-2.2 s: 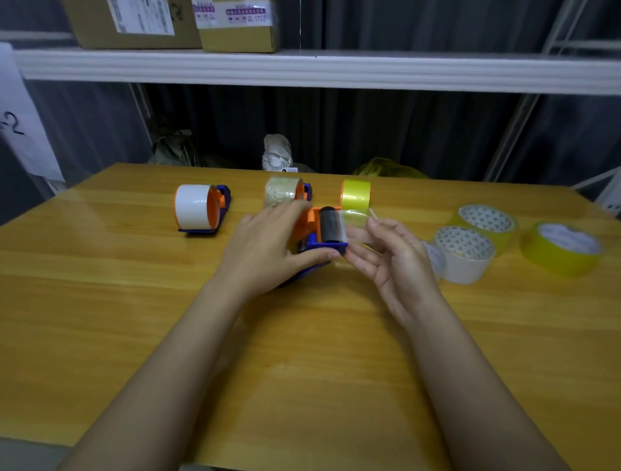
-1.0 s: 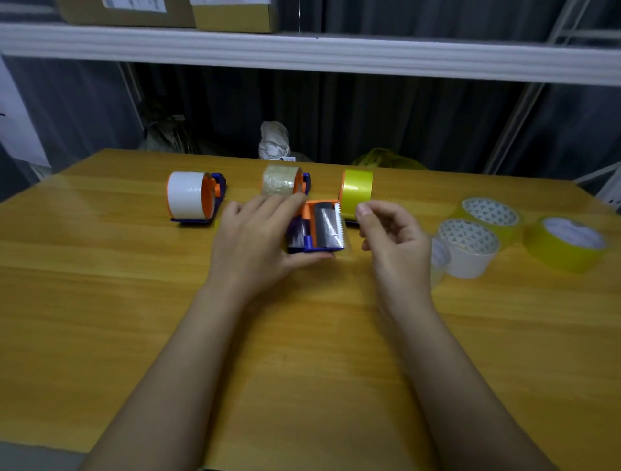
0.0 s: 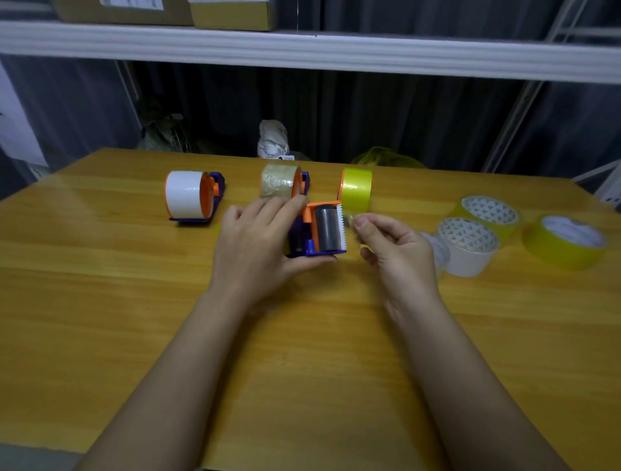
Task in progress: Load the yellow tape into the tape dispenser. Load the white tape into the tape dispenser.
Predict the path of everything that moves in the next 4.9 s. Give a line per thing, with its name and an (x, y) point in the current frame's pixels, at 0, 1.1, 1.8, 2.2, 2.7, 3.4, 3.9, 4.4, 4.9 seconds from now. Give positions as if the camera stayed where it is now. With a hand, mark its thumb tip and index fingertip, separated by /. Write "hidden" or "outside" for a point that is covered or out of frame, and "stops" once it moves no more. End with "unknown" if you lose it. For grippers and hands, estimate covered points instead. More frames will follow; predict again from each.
orange and blue tape dispenser with yellow tape: (306, 230) (311, 230) (309, 217) (305, 222) (335, 217) (262, 179) (130, 191) (154, 202) (167, 195)
orange and blue tape dispenser: (203, 197) (203, 197) (203, 197) (203, 197) (203, 197) (203, 197) (187, 196) (186, 201) (250, 181)
white tape roll: (185, 194) (185, 194) (185, 194) (185, 194) (185, 194) (185, 194) (176, 191) (174, 195) (229, 190)
left hand: (334, 251)/(299, 196) (343, 254)/(308, 197) (344, 233)/(302, 185) (329, 208)/(300, 180) (319, 216)/(315, 181) (236, 171)/(249, 167) (77, 141)/(113, 183) (103, 153)/(127, 198) (157, 116)/(199, 138)
right hand: (356, 219)/(357, 213) (354, 216)/(344, 211) (349, 215)/(342, 209) (315, 252)/(324, 197) (296, 272)/(369, 177) (247, 172)/(257, 164) (174, 213)/(188, 159) (179, 224)/(172, 165) (236, 229)/(236, 148)

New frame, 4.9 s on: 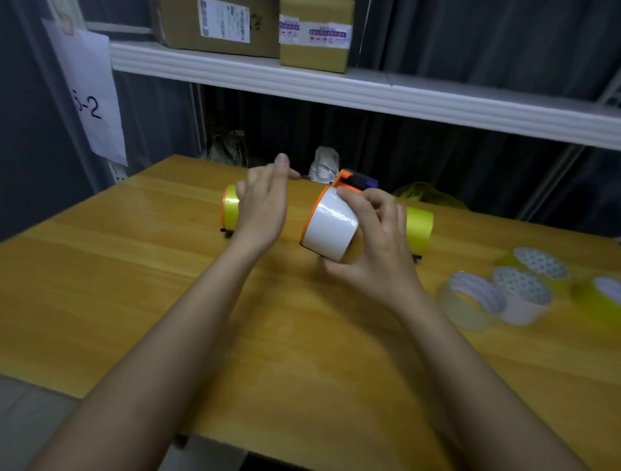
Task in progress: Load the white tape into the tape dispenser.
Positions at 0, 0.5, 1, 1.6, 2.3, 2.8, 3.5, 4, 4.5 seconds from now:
orange and blue tape dispenser: (342, 216) (392, 266) (379, 309) (396, 300) (396, 317) (394, 326) (396, 310) (390, 314) (407, 302)
white tape roll: (330, 224) (374, 251) (381, 275) (404, 262) (401, 280) (398, 287) (401, 274) (394, 275) (394, 268)
left hand: (277, 154)/(300, 173) (358, 202)/(365, 213) (358, 213)/(370, 214) (398, 282)/(401, 269) (391, 300)/(394, 288) (388, 300)/(394, 295) (383, 268)/(380, 266) (398, 266)/(383, 231) (390, 253)/(381, 224)
right hand: (325, 256)/(339, 189) (389, 257)/(397, 210) (392, 291)/(389, 284) (411, 273)/(398, 262) (408, 298)/(399, 278) (406, 308)/(393, 285) (399, 297)/(405, 278) (420, 263)/(409, 255) (454, 253)/(428, 242)

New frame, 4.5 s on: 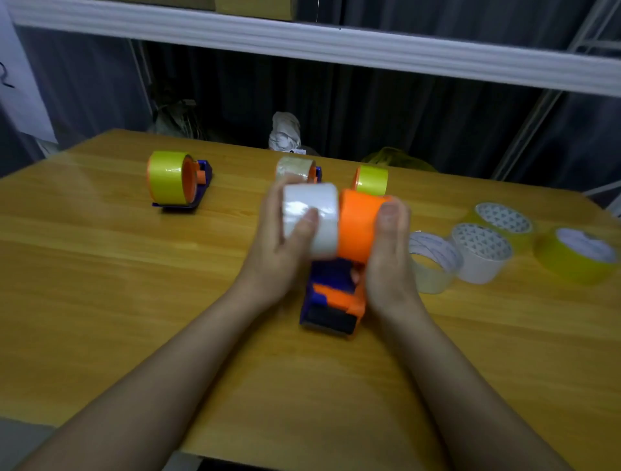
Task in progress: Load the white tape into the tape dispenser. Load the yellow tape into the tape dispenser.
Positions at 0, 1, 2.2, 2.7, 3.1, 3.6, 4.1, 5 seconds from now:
orange and blue tape dispenser: (347, 264) (369, 258) (561, 252) (589, 267) (577, 278) (542, 295) (496, 194) (419, 133)
white tape roll: (310, 220) (302, 232) (423, 248) (454, 225) (457, 279) (444, 272) stops
yellow tape roll: (501, 225) (501, 225) (501, 225) (501, 225) (501, 225) (501, 225) (501, 225) (524, 110)
left hand: (317, 207)/(309, 175) (328, 250)/(302, 186) (450, 270)/(418, 206) (482, 252)/(459, 194) (474, 310)/(474, 239) (606, 193)/(588, 209) (514, 104)/(487, 131) (403, 59)/(413, 74)
right hand: (388, 201)/(369, 195) (406, 191)/(377, 197) outside/(606, 184) outside outside (586, 205)/(545, 191) (528, 190)/(517, 193) (524, 78)/(559, 60)

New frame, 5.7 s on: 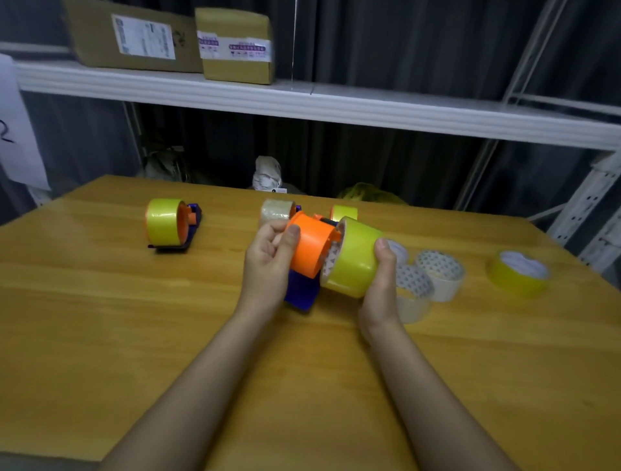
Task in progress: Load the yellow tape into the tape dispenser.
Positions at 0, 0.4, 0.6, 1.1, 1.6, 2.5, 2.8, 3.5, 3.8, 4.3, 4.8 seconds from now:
orange and blue tape dispenser: (307, 258) (307, 271) (303, 282) (295, 281) (301, 286) (310, 289) (306, 284) (305, 290) (310, 287) (307, 288) (304, 274)
yellow tape roll: (353, 257) (346, 261) (336, 271) (320, 272) (314, 278) (315, 279) (308, 277) (304, 282) (310, 282) (305, 281) (305, 277)
left hand: (294, 225)/(300, 229) (297, 246)/(305, 237) (294, 248)/(305, 251) (280, 240)/(302, 247) (289, 242)/(317, 252) (307, 244)/(326, 251) (298, 256)/(319, 267) (300, 266)/(321, 261) (314, 272)/(331, 254) (294, 263)/(303, 269) (301, 265)/(320, 254)
right hand: (368, 235)/(359, 232) (360, 244)/(368, 232) (348, 246)/(355, 231) (309, 271)/(330, 226) (302, 275)/(321, 244) (307, 279)/(315, 247) (310, 270)/(324, 237) (311, 276)/(316, 242) (331, 257)/(317, 252) (301, 289)/(318, 235) (313, 272)/(325, 233)

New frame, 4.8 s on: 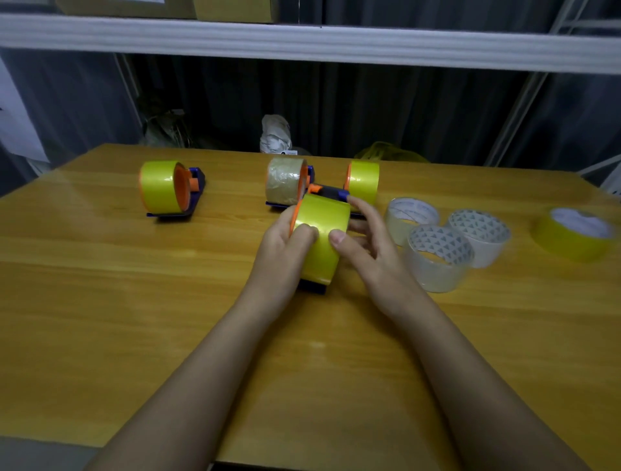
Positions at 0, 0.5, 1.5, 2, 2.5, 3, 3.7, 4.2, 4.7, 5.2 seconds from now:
orange and blue tape dispenser: (318, 239) (314, 246) (318, 239) (317, 237) (323, 235) (325, 235) (306, 221) stops
yellow tape roll: (319, 239) (313, 242) (317, 240) (316, 243) (326, 257) (332, 261) (324, 248) stops
left hand: (314, 228)/(337, 214) (305, 223)/(322, 229) (317, 226)/(342, 206) (314, 225)/(331, 228) (330, 246)/(340, 242) (336, 256)/(335, 247) (333, 253)/(321, 255) (332, 251)/(323, 255) (333, 249)/(327, 252) (330, 245)/(324, 250)
right hand: (328, 235)/(342, 190) (312, 264)/(332, 198) (321, 246)/(334, 202) (321, 258)/(325, 210) (340, 238)/(342, 230) (349, 231)/(347, 229) (336, 238)/(337, 226) (332, 242)/(338, 229) (332, 240)/(336, 227) (336, 237)/(337, 225)

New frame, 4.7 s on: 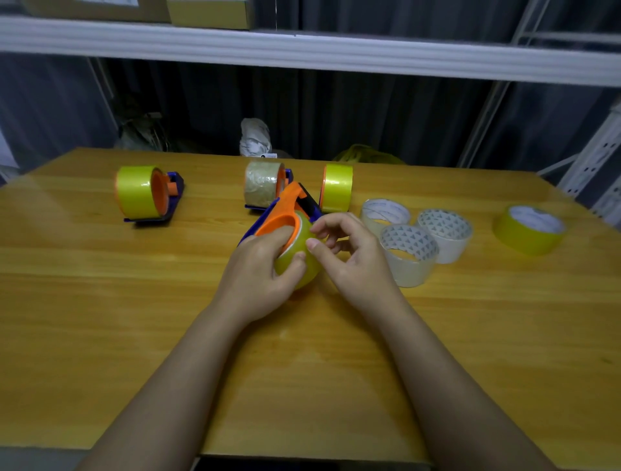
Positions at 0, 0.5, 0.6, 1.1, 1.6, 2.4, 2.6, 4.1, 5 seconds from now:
orange and blue tape dispenser: (285, 221) (285, 220) (280, 217) (289, 218) (298, 218) (295, 232) (291, 242) (289, 238) (299, 229)
yellow tape roll: (299, 251) (299, 249) (295, 245) (303, 248) (301, 239) (292, 242) (287, 243) (285, 240) (303, 244)
left hand: (307, 249)/(303, 252) (305, 245)/(301, 250) (300, 237)/(298, 241) (309, 241)/(310, 241) (296, 231)/(314, 219) (283, 232)/(306, 229) (279, 224)/(293, 223) (282, 236)/(298, 211) (295, 248)/(316, 216)
right hand: (307, 240)/(310, 228) (310, 238)/(311, 226) (310, 238)/(308, 229) (328, 227)/(321, 226) (317, 215)/(310, 214) (288, 254)/(311, 204) (278, 275)/(303, 206) (276, 283)/(305, 198) (310, 254)/(309, 199)

